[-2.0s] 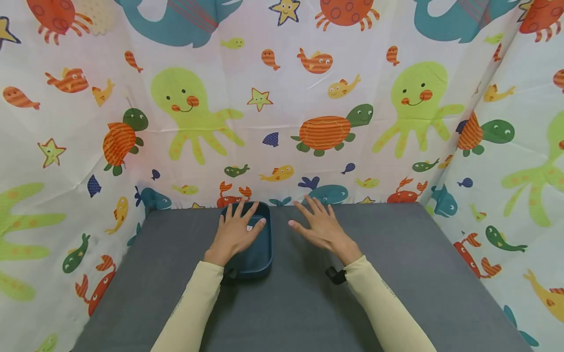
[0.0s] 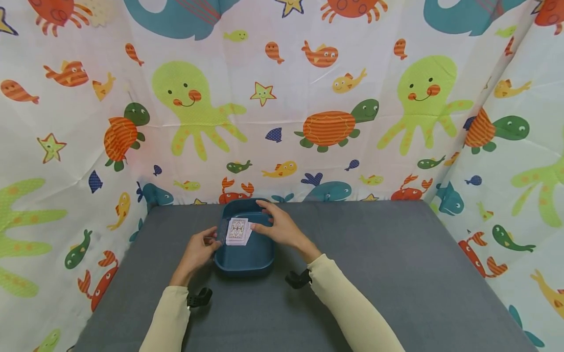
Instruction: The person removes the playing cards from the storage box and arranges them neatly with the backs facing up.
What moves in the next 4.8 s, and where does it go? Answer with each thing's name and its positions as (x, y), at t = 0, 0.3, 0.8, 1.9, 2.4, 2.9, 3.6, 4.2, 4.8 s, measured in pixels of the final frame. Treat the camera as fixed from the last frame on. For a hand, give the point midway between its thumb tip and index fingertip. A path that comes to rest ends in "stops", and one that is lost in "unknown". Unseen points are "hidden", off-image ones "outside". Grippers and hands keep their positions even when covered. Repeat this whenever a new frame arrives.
right hand: (257, 212) (249, 211) (243, 209) (241, 211) (242, 215) (245, 219) (245, 224) (245, 217) (243, 210)

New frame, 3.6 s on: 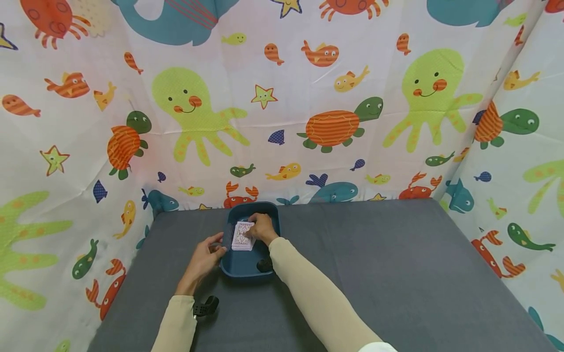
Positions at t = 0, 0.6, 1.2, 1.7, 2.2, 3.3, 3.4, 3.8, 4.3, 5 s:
playing card with patterned back: (243, 234) (243, 230) (240, 226) (239, 221) (256, 217) (294, 217) (295, 218) (295, 220) (294, 223) (295, 225)
right hand: (250, 227) (250, 221) (247, 214) (246, 207) (263, 203) (301, 204) (302, 205) (302, 208) stops

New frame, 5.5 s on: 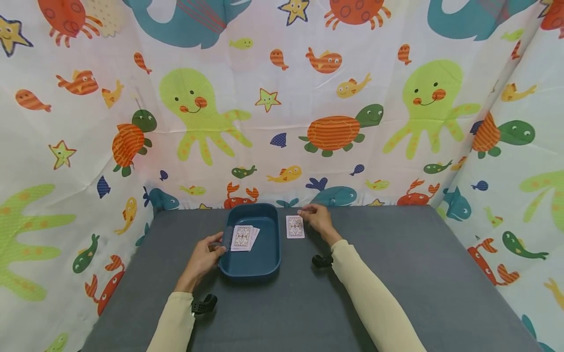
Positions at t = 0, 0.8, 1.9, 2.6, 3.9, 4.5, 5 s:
right hand: (302, 210) (301, 203) (267, 199) (250, 205) (248, 223) (249, 228) (250, 233)

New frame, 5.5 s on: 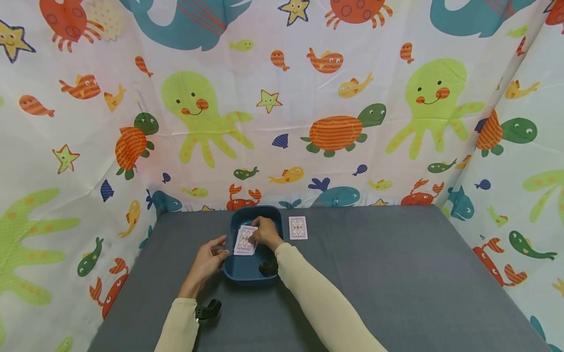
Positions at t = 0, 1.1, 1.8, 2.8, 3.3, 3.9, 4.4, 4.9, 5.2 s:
playing card with patterned back: (247, 239) (244, 229) (254, 222) (298, 219) (316, 219) (322, 223) stops
right hand: (254, 233) (252, 216) (262, 208) (305, 204) (322, 206) (328, 210) stops

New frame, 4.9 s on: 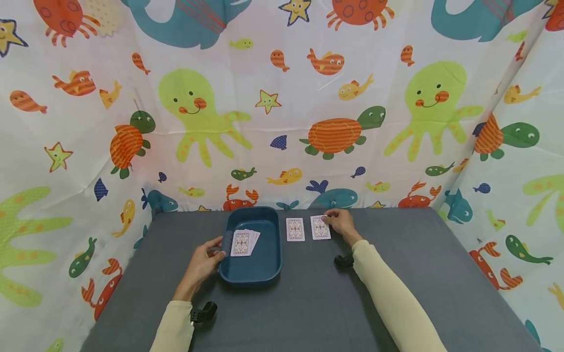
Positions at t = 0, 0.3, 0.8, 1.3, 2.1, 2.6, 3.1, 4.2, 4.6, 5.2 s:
right hand: (326, 216) (327, 215) (331, 208) (330, 203) (310, 198) (286, 198) (266, 203) (246, 214) (244, 217) (247, 226)

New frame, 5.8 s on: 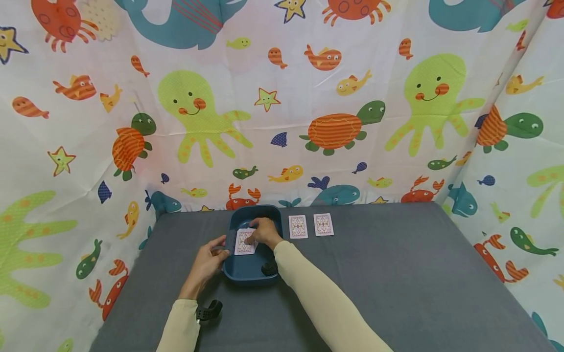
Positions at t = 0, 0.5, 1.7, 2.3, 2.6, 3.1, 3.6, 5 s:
playing card with patterned back: (245, 242) (245, 238) (245, 228) (254, 229) (266, 227) (293, 222) (317, 219) (351, 222)
right hand: (251, 232) (252, 231) (253, 216) (262, 215) (272, 214) (299, 209) (323, 206) (356, 209)

